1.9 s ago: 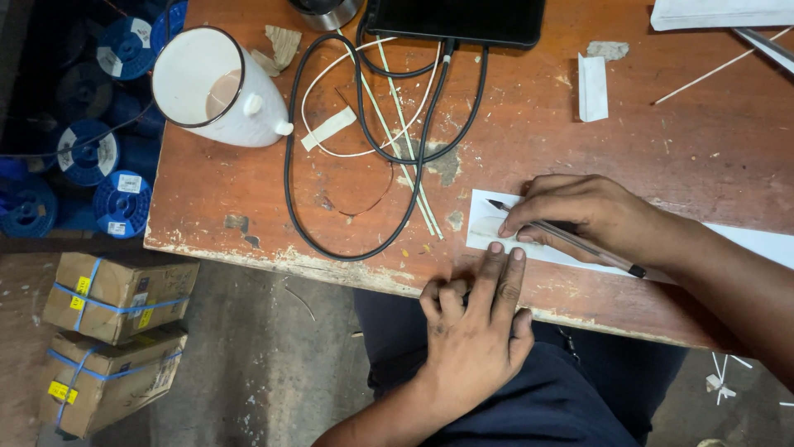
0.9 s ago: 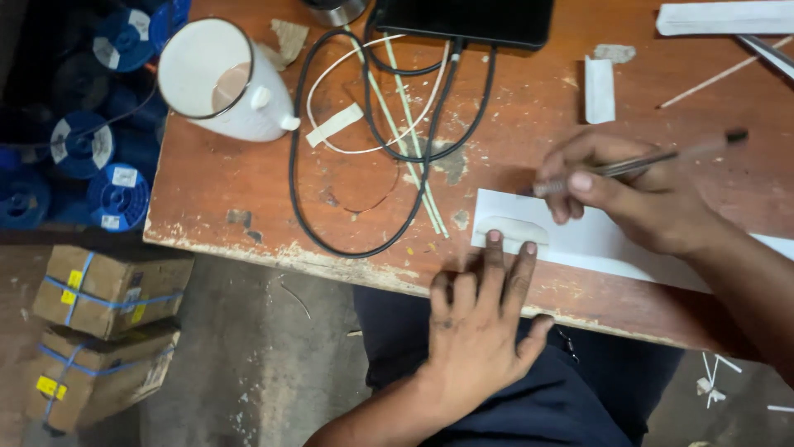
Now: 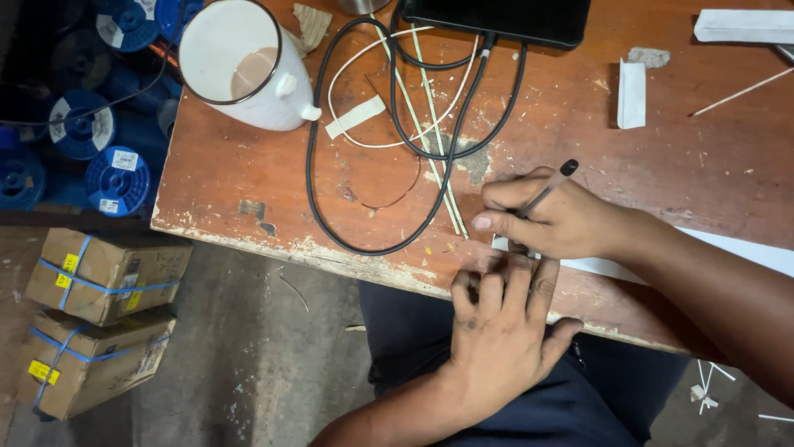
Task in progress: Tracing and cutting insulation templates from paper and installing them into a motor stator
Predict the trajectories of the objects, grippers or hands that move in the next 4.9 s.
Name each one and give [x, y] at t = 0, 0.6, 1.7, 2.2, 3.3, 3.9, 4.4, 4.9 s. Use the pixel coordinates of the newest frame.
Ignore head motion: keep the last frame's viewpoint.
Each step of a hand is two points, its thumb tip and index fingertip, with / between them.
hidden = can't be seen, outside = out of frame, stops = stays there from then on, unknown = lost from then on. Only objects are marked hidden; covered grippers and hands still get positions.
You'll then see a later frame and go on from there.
clear ballpoint pen with black ends: [536, 202] [577, 184] [648, 224] [637, 250] [731, 276] [736, 274] [736, 275] [767, 227]
small rounded paper template: [526, 243] [535, 237] [539, 240] [538, 239] [617, 255] stops
left hand: [580, 324]/[549, 254] [580, 324]/[552, 247] [582, 323]/[558, 252] [583, 324]/[559, 255] [648, 349]/[635, 268] stops
right hand: [477, 223]/[518, 222] [512, 199]/[546, 210] [569, 223]/[608, 236] [567, 261]/[607, 262] [644, 262]/[643, 235] [649, 258]/[652, 235] [650, 260]/[654, 232] [654, 220]/[659, 202]

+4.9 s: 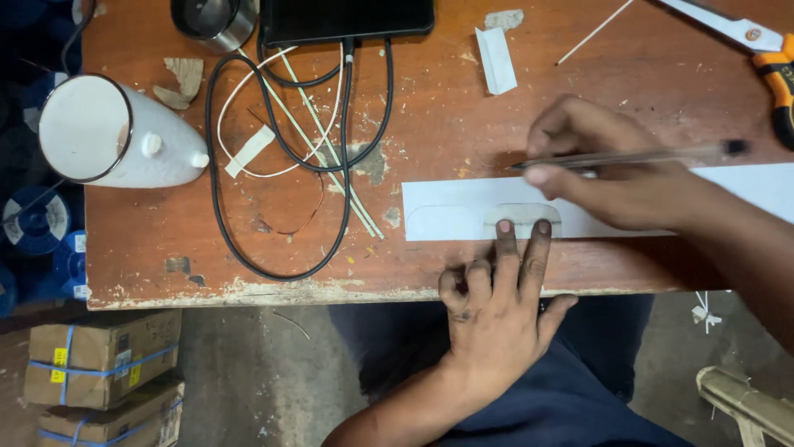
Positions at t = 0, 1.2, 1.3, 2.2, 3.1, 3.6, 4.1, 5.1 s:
clear ballpoint pen with black ends: [628, 156] [529, 186] [539, 175] [654, 208] [656, 217] [650, 222] [649, 221] [591, 176]
long white paper strip: [665, 201] [665, 201] [665, 201] [665, 201] [634, 205] [625, 206] stops
small rounded paper template: [522, 217] [520, 213] [521, 213] [525, 216] [548, 217] stops
left hand: [576, 296]/[541, 225] [572, 290]/[534, 230] [573, 292]/[539, 227] [573, 299]/[544, 223] [595, 306]/[570, 234] [593, 301]/[570, 231] stops
right hand: [533, 176]/[535, 157] [474, 211]/[512, 199] [480, 199]/[516, 192] [565, 222]/[616, 223] [587, 212]/[563, 195] [576, 220]/[563, 200] [577, 219]/[564, 199] [515, 210]/[561, 198]

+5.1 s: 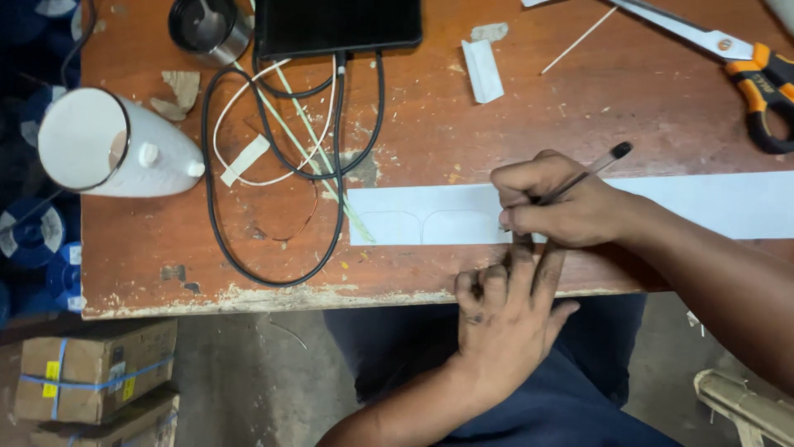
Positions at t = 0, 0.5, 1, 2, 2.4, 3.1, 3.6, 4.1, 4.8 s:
clear ballpoint pen with black ends: [571, 183] [558, 195] [567, 192] [667, 226] [731, 209] [681, 233] [681, 231] [685, 230] [660, 198]
long white paper strip: [608, 210] [608, 210] [608, 210] [608, 210] [611, 213] [584, 220] stops
small rounded paper template: [535, 223] [531, 222] [534, 222] [533, 226] [567, 235] [585, 231] [585, 230] [591, 227] [581, 232]
left hand: [574, 300]/[555, 239] [573, 296]/[552, 243] [568, 295]/[553, 234] [550, 302]/[556, 237] [595, 322]/[594, 248] [602, 318]/[597, 243] [601, 315]/[596, 243] [610, 313]/[598, 240] [599, 313]/[595, 247]
right hand: [500, 217]/[543, 204] [495, 228]/[538, 213] [501, 204]/[545, 202] [574, 235]/[626, 235] [645, 187]/[640, 181] [606, 223]/[602, 202] [605, 219]/[606, 199] [613, 213]/[612, 199] [550, 229]/[606, 218]

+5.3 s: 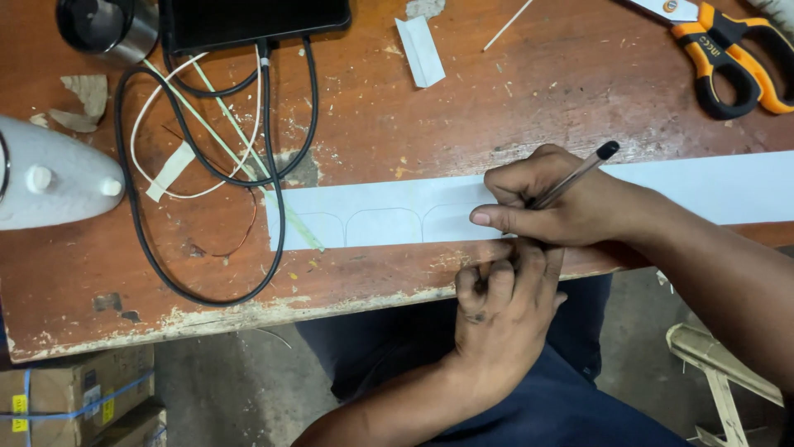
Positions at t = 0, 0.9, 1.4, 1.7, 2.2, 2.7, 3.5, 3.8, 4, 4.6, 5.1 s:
clear ballpoint pen with black ends: [564, 184] [684, 174] [701, 188] [777, 223] [611, 330] [605, 232] [588, 263] [494, 244] [560, 199] [433, 243] [444, 236]
long white paper strip: [537, 204] [537, 204] [537, 204] [537, 204] [537, 204] [482, 208] [449, 301] [314, 260] [325, 251] stops
small rounded paper template: [535, 216] [544, 213] [543, 211] [484, 239] [472, 336] [518, 218] [499, 275] [399, 240] [464, 198] [368, 244] [376, 239]
left hand: [556, 290]/[549, 231] [531, 270]/[557, 221] [529, 274]/[557, 221] [496, 292]/[495, 251] [461, 371]/[477, 354] [278, 277]/[262, 234] [205, 377]/[202, 349] [44, 346]/outside [142, 355]/[146, 316] [349, 293]/[353, 259] [353, 248]/[363, 240]
right hand: [477, 222]/[536, 210] [576, 178]/[638, 192] [599, 195]/[622, 201] [668, 185]/[659, 172] [532, 296]/[508, 285] [545, 210]/[529, 199] [508, 258]/[497, 253] [423, 238]/[419, 231] [479, 205]/[473, 177] [385, 242]/[375, 226] [392, 232]/[381, 228]

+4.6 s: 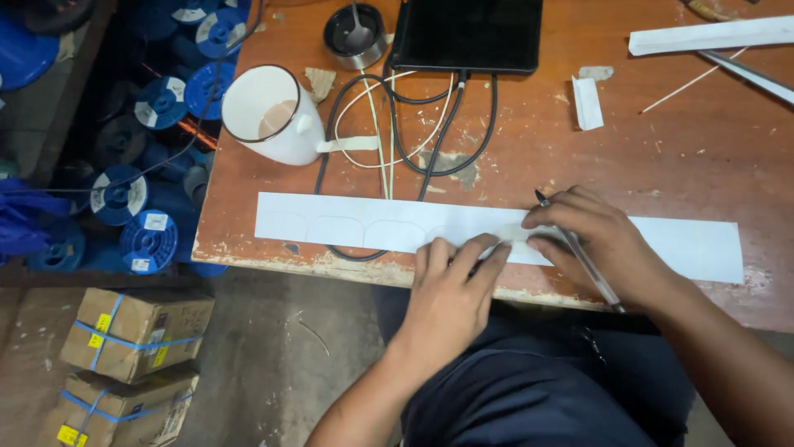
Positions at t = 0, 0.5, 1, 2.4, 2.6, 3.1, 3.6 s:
clear ballpoint pen with black ends: [579, 252] [592, 249] stops
left hand: [494, 275]/[507, 246] [505, 239]/[514, 235] stops

